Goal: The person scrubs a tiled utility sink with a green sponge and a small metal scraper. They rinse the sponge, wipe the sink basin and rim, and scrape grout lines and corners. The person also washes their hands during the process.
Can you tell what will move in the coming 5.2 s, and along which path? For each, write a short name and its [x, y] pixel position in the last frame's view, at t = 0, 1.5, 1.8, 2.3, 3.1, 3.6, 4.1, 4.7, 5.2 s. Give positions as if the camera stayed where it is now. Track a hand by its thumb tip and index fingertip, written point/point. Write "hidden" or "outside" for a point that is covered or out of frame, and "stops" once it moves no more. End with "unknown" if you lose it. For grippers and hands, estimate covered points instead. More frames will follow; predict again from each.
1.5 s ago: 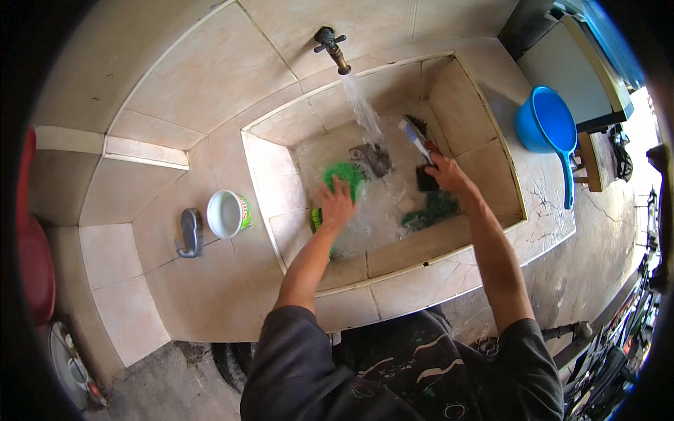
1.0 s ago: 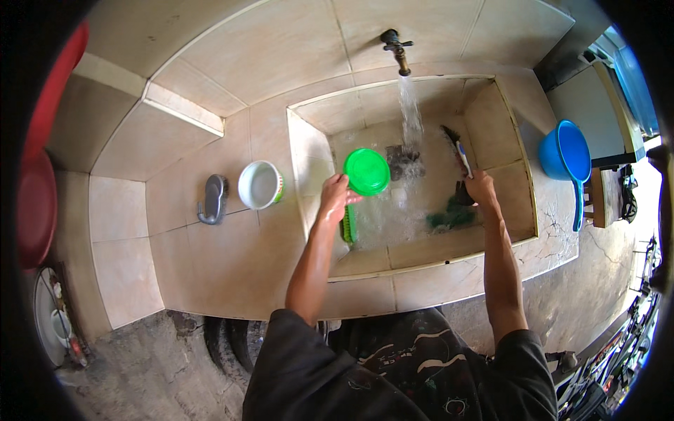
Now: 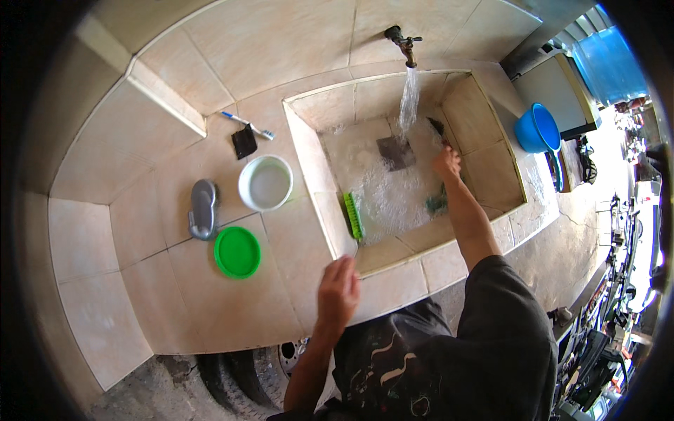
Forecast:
red-handled wire brush: [442, 137] [255, 124] [251, 156] stops
green scrub brush: [353, 216] [202, 187] [199, 153] stops
crumpled green scouring sponge: [437, 202] [437, 202] [437, 202] [408, 218] [378, 177] [401, 173] [421, 169] [263, 160] [265, 180]
left hand: [353, 276]/[349, 260] [201, 178]/[181, 171] [197, 148]/[185, 135] [344, 135]/[347, 123] [361, 176]/[349, 180] [420, 141]/[427, 145] [368, 174]/[372, 176] [285, 218]/[286, 215] [267, 242]/[264, 238]
right hand: [435, 157]/[450, 149] [270, 134]/[272, 133] [389, 159]/[390, 149] [405, 207]/[407, 202] [400, 170]/[400, 177] [425, 122]/[417, 127] [403, 163]/[407, 149] [241, 132]/[246, 121] [274, 206]/[270, 193]

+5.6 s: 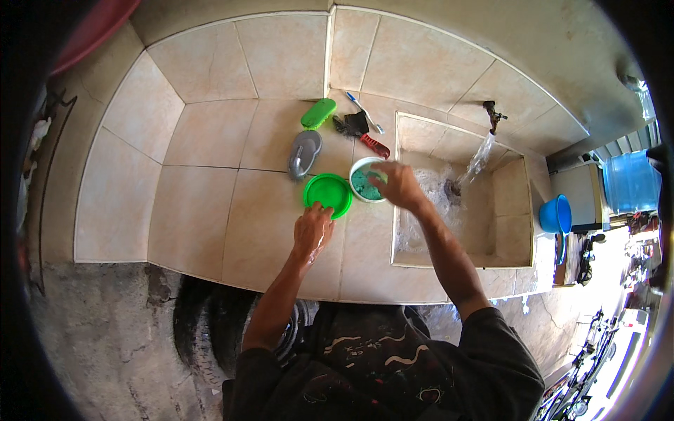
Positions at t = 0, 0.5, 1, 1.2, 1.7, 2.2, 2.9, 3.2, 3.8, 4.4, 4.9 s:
black square scouring pad: [356, 123] [356, 123] [349, 124] [366, 108] [491, 103] [485, 124] [476, 151] [472, 161] [412, 234] [487, 201] [503, 167]
small pale soap bar: hidden [314, 199] [320, 218] [317, 238] [334, 263] [385, 297] [389, 310] [386, 295] [390, 283] hidden hidden
left hand: [331, 222]/[329, 213] [326, 195]/[328, 194] [321, 202]/[321, 197] [312, 230]/[311, 220] [326, 254]/[325, 244] [377, 292]/[372, 284] [381, 307]/[375, 298] [377, 292]/[374, 283] [382, 277]/[382, 268] [489, 197]/[488, 194] [481, 224]/[482, 230]
right hand: [371, 181]/[374, 169] [387, 154]/[387, 154] [355, 126]/[363, 123] [371, 113]/[375, 111] [490, 115]/[485, 104] [478, 108]/[481, 107] [484, 106]/[481, 114] [473, 148]/[470, 149] [418, 235]/[412, 229] [487, 200]/[481, 192] [498, 224]/[491, 221]

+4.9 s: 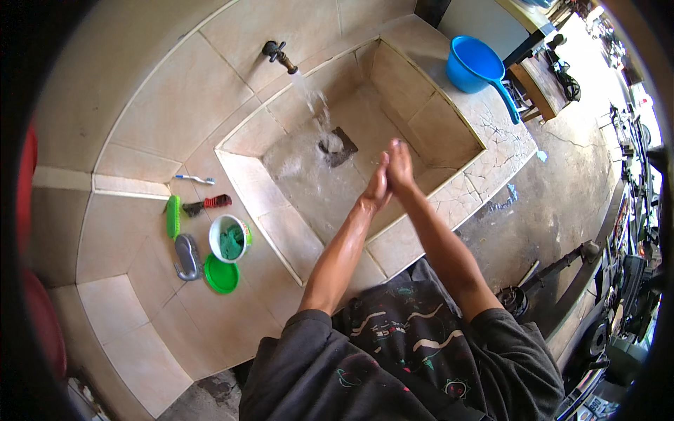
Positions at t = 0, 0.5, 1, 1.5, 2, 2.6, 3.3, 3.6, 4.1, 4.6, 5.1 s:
black square scouring pad: [332, 93] [310, 46] [266, 48] hidden hidden [386, 158] [350, 160] [334, 161] [344, 172] [367, 131] [350, 129]
left hand: [383, 156]/[395, 155] [342, 154]/[334, 145] [336, 149]/[332, 150] [317, 137]/[316, 149] [303, 146]/[312, 131] [384, 150]/[397, 137] [338, 146]/[351, 134] [348, 143]/[357, 131] [354, 144]/[357, 129] [372, 123]/[373, 110] [350, 130]/[355, 120]
right hand: [395, 145]/[389, 145] [311, 53]/[307, 46] [271, 51]/[278, 58] [277, 71]/[281, 70] [307, 144]/[310, 127] [396, 152]/[398, 130] [339, 161]/[347, 139] [346, 156]/[345, 136] [348, 165]/[344, 144] [375, 128]/[373, 112] [355, 134]/[354, 123]

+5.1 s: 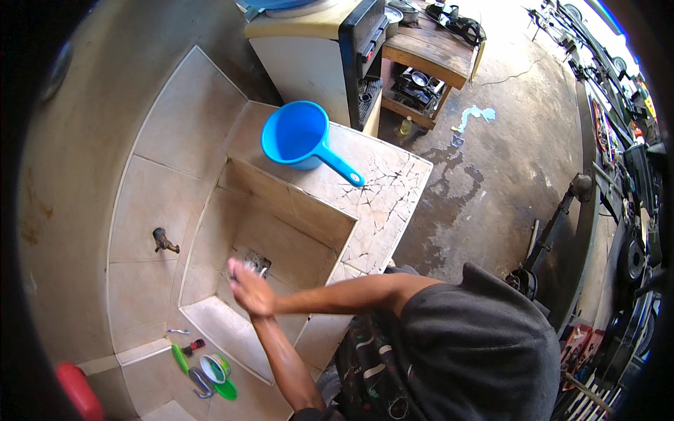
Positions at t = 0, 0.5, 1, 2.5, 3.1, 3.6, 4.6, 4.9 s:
black square scouring pad: [233, 277] [237, 263] [242, 250] [238, 233] [241, 244] [238, 255] [277, 294] hidden
left hand: [231, 281]/[238, 260] [228, 271]/[235, 251] [237, 265]/[246, 249] [237, 242]/[238, 233] [243, 236]/[244, 226] [246, 259]/[252, 243] [264, 292]/[257, 279] [256, 318]/[247, 298]
right hand: [232, 286]/[236, 267] [230, 274]/[233, 263] [237, 272]/[238, 258] [238, 246]/[235, 249] [232, 259]/[227, 245] [240, 257]/[234, 252] [274, 296]/[266, 285] [255, 316]/[252, 300]

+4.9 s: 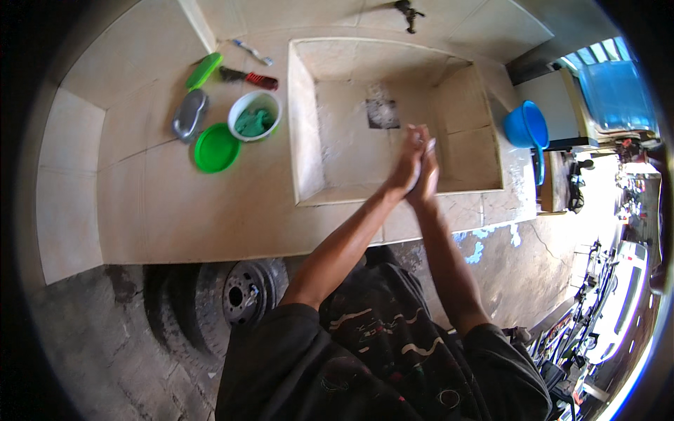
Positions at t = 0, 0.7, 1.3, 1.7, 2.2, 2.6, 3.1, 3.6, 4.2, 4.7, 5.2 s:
black square scouring pad: hidden hidden [298, 155] [293, 142] [285, 119] [308, 114] [284, 106] [307, 82] [279, 57] [294, 75] [301, 90]
small pale soap bar: hidden [358, 145] [258, 168] [274, 157] [299, 141] [305, 155] [279, 161] stops
left hand: [423, 144]/[422, 126] [365, 126]/[373, 121] [270, 183]/[275, 167] [278, 181]/[283, 161] [300, 152]/[305, 143] [303, 160]/[310, 156] [287, 163]/[284, 157] [293, 158]/[286, 159] [288, 162]/[288, 158] stops
right hand: [433, 143]/[417, 130] [367, 144]/[366, 127] [298, 149]/[303, 149] [288, 130]/[300, 119] [288, 116]/[295, 101] [294, 114]/[304, 101] [285, 102]/[293, 87] [301, 78]/[304, 78] [285, 70]/[283, 65] [295, 79]/[291, 73] [297, 96]/[299, 86]

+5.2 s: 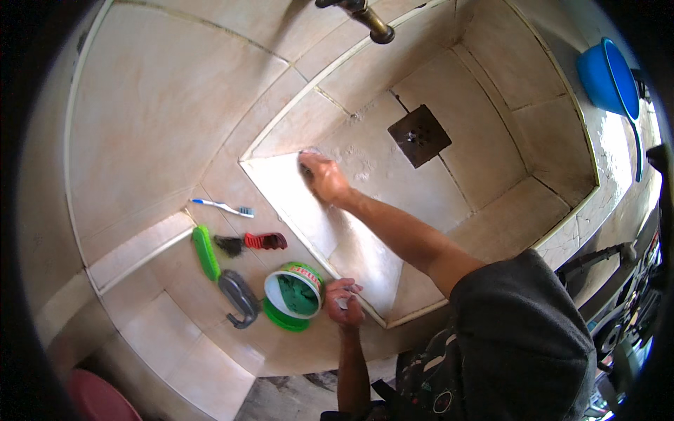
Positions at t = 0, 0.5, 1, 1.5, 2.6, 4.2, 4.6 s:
black square scouring pad: [305, 168] [341, 188] [312, 168] [328, 210] [341, 209] [377, 268] [378, 263]
left hand: [349, 295]/[347, 295] [352, 296]/[350, 296] [350, 295]/[348, 296] [349, 295]/[346, 294] [345, 295]/[335, 294] [339, 293]/[330, 289] [341, 287]/[332, 284]
right hand: [307, 177]/[300, 165] [338, 190]/[330, 172] [323, 189]/[319, 165] [323, 211]/[321, 186] [338, 225]/[326, 207] [356, 287]/[377, 274] [364, 270]/[386, 265]

